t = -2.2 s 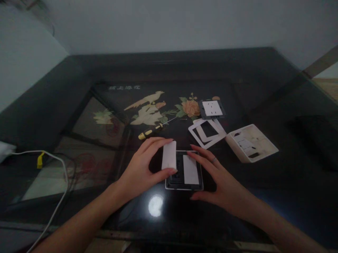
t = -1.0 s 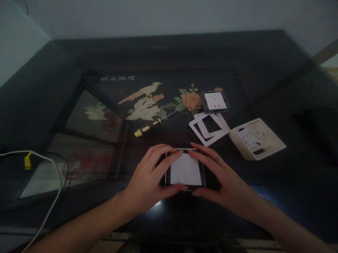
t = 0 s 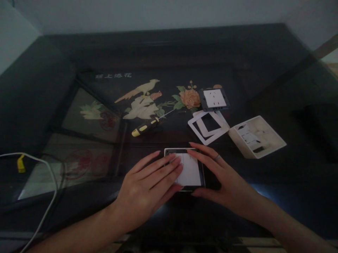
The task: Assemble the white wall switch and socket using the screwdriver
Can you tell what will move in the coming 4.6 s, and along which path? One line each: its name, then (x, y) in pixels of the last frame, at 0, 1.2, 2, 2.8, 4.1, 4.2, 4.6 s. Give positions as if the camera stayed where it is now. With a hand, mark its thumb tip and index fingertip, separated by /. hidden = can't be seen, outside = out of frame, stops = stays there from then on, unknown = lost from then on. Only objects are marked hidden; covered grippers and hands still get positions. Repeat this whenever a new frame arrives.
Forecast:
white switch cover frame: (206, 127) (206, 127) (206, 127) (206, 127) (202, 126) (203, 124) (185, 149)
left hand: (179, 182)/(183, 169) (176, 176)/(180, 152) (172, 172)/(179, 152) (168, 162)/(178, 152) (168, 161)/(177, 153) (166, 159)/(175, 150) (161, 155)/(163, 146)
right hand: (191, 190)/(186, 153) (191, 182)/(186, 153) (190, 184)/(184, 153) (232, 138)/(225, 128) (205, 141)/(200, 143) (216, 137)/(211, 137) (209, 149)/(212, 140)

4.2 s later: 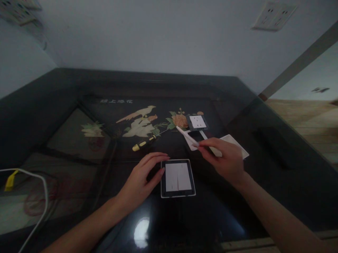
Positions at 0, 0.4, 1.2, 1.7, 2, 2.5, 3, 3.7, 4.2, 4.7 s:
white switch cover frame: (189, 138) (178, 156) (176, 156) (179, 175) stops
left hand: (162, 168)/(170, 161) (159, 162)/(160, 156) (163, 169)/(159, 163) (166, 197)/(172, 157) (164, 200)/(170, 159) (165, 199)/(171, 159) (165, 196)/(170, 159) (169, 194)/(169, 160) (172, 196)/(170, 161) (171, 191)/(171, 162)
right hand: (198, 147)/(195, 147) (193, 154)/(196, 149) (184, 175)/(187, 141) (189, 196)/(187, 159) (187, 198)/(185, 160) (186, 200)/(183, 159) (185, 195)/(182, 159) (184, 193)/(181, 160) (184, 195)/(181, 160) (186, 191)/(181, 159)

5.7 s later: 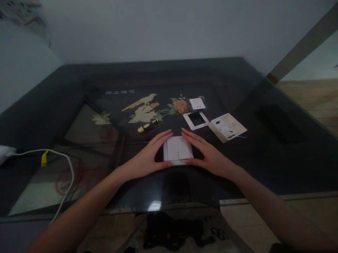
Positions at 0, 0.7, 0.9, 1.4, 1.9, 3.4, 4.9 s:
white switch rocker: (173, 150) (173, 150) (173, 150) (173, 150) (172, 151) (224, 103) (221, 102)
wall switch body: (178, 151) (178, 150) (178, 150) (178, 150) (178, 152) (228, 106) (225, 104)
white switch cover frame: (178, 150) (178, 150) (178, 150) (178, 150) (178, 152) (228, 103) (226, 102)
white open mounting box: (228, 128) (228, 128) (228, 128) (228, 128) (228, 128) (208, 146) (187, 146)
left hand: (172, 162)/(175, 135) (167, 147)/(172, 135) (166, 144)/(171, 137) (167, 149)/(169, 132) (171, 162)/(172, 135) (198, 155)/(204, 153) (171, 147)/(178, 139)
right hand: (185, 162)/(180, 134) (190, 146)/(183, 132) (188, 143)/(182, 133) (189, 148)/(184, 131) (180, 172)/(176, 143) (229, 107)/(228, 100) (230, 104)/(228, 99)

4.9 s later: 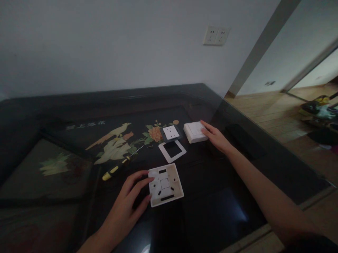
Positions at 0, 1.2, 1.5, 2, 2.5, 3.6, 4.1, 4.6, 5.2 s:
white open mounting box: (165, 185) (162, 186) (162, 186) (160, 187) (157, 187) (150, 178) (140, 197) (150, 193) (160, 189)
grey and white socket module: (171, 133) (171, 133) (171, 128) (181, 157) (172, 177) (158, 208) (160, 184) (159, 189) (162, 188)
left hand: (146, 193)/(153, 180) (155, 211)/(150, 168) (153, 211)/(150, 167) (153, 212)/(147, 167) (153, 214)/(153, 186) (139, 189)/(135, 209) (151, 222)/(132, 168) (156, 215)/(144, 174) (159, 213)/(150, 172)
right hand: (201, 128)/(199, 123) (172, 143)/(161, 126) (167, 143)/(162, 118) (180, 176)/(176, 144) (165, 201)/(170, 150) (161, 194)/(159, 190) (165, 180)/(166, 176) (169, 184)/(165, 167) (174, 203)/(162, 174)

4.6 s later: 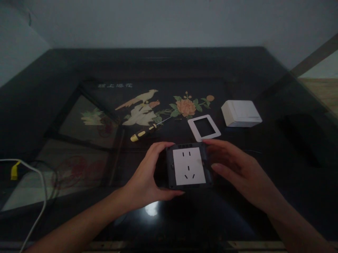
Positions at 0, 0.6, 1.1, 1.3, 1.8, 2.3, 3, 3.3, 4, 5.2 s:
white open mounting box: (180, 167) (187, 165) stops
left hand: (182, 189)/(174, 146) (183, 186)/(179, 146) (177, 184)/(177, 145) (177, 185)/(177, 144) (177, 184)/(177, 146) (176, 183)/(177, 145) (175, 186)/(177, 145) (176, 186)/(177, 145) (176, 184)/(177, 146) (166, 153)/(174, 148)
right hand: (205, 166)/(199, 145) (200, 183)/(192, 151) (200, 181)/(191, 151) (201, 182)/(191, 154) (202, 182)/(194, 150) (202, 181)/(194, 150) (204, 188)/(195, 153) (203, 186)/(195, 153) (203, 183)/(194, 154) (177, 118)/(177, 111)

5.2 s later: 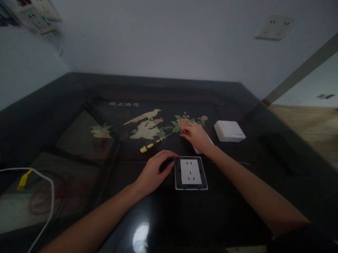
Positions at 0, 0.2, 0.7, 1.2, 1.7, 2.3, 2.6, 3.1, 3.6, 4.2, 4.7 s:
small metal screw: (182, 134) (181, 135) (168, 155) (200, 161) (202, 166) (199, 168) (199, 168) (199, 171) (199, 172) (201, 170) hidden
left hand: (172, 162)/(179, 158) (170, 157)/(175, 153) (168, 151)/(167, 161) (171, 156)/(175, 155) (179, 156)/(184, 155) (180, 159)/(187, 158) stops
right hand: (179, 134)/(179, 128) (179, 135)/(180, 135) (169, 154)/(168, 153) (201, 159)/(200, 158) (206, 168)/(203, 168) (204, 170)/(200, 170) (203, 170)/(200, 171) (201, 171)/(201, 172) (200, 171)/(201, 171) (201, 166)/(201, 165) (166, 142)/(158, 140)

